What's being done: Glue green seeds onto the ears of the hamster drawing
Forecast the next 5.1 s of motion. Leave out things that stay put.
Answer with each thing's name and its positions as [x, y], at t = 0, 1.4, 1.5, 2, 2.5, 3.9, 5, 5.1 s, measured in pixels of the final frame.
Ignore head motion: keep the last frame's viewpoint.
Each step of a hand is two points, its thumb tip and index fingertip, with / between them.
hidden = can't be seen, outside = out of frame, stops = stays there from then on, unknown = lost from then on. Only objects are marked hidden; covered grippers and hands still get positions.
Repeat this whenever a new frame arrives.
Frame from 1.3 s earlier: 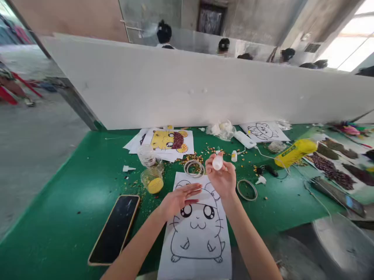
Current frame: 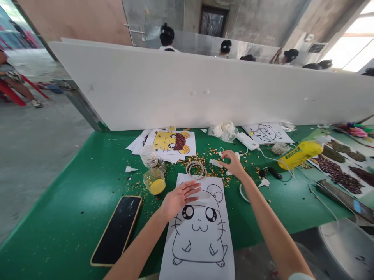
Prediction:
left hand: [186, 190]/[195, 182] [185, 205]/[202, 185] [186, 204]/[202, 184] [186, 205]/[202, 184] [186, 204]/[200, 185] [187, 200]/[200, 182] [184, 182]/[181, 196] [185, 184]/[187, 191]
right hand: [219, 161]/[223, 160] [195, 191]/[193, 190] [195, 191]/[195, 189] [203, 184]/[200, 184] [201, 186]/[198, 186] [203, 184]/[201, 179] [223, 172]/[220, 170] [224, 172]/[223, 173]

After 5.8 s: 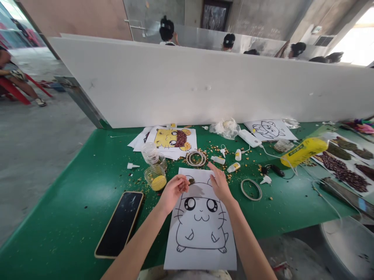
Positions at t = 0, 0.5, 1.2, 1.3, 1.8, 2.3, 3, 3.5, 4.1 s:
left hand: [183, 179]/[185, 179] [188, 188]/[184, 175] [188, 195]/[183, 173] [187, 195]/[183, 172] [187, 196]/[183, 174] [187, 196]/[184, 175] stops
right hand: [212, 175]/[208, 164] [204, 183]/[190, 175] [196, 189]/[194, 175] [198, 185]/[197, 173] [199, 194]/[196, 178] [195, 191]/[191, 178] [202, 186]/[198, 182] [198, 181]/[199, 182] [199, 181]/[199, 183]

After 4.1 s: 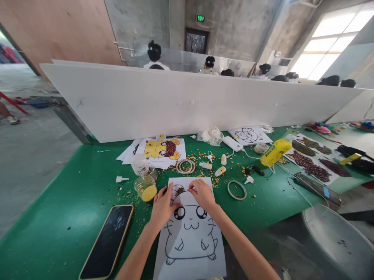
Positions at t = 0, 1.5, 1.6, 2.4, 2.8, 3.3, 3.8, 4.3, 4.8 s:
small white glue bottle with yellow label: [206, 166] [204, 164] [201, 165] [193, 190] [191, 190] [187, 191] [185, 193] [196, 192] [206, 176]
right hand: [189, 188]/[189, 189] [205, 166]/[205, 165] [202, 168]/[202, 166] [192, 193]/[192, 189] [191, 193]/[192, 189] [190, 194]/[188, 189] [189, 195]/[187, 192] [206, 189]/[199, 190] [206, 177]/[209, 169]

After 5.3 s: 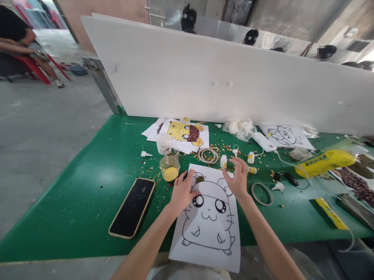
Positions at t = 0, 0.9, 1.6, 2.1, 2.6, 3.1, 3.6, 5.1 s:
right hand: [224, 168]/[227, 159] [208, 175]/[205, 178] [209, 175]/[207, 178] [207, 175]/[204, 177] stops

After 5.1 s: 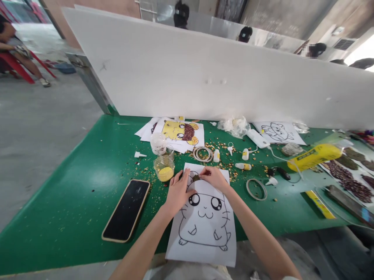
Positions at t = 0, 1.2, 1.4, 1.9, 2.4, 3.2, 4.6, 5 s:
left hand: [193, 189]/[191, 169] [200, 190]/[206, 172] [198, 189]/[205, 171] [200, 191]/[206, 172] [201, 192]/[206, 173] [201, 193]/[208, 174] [206, 197]/[208, 174] [208, 195]/[206, 171]
right hand: [200, 176]/[200, 177] [206, 173]/[205, 175] [207, 173]/[205, 172] [208, 174]/[205, 173] [208, 174]/[206, 175] [210, 173]/[209, 173] stops

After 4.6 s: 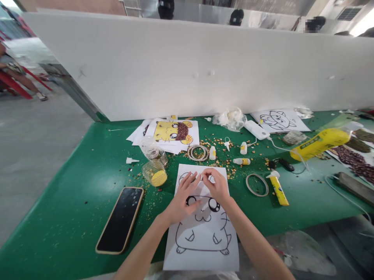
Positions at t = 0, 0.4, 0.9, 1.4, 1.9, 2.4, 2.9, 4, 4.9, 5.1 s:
right hand: [204, 176]/[203, 177] [205, 175]/[203, 175] [204, 177]/[200, 176] [203, 177]/[200, 177] [206, 176]/[204, 175] [198, 181]/[196, 177] [197, 181]/[194, 178] [199, 182]/[196, 178] [198, 182]/[194, 181] [198, 181]/[195, 176]

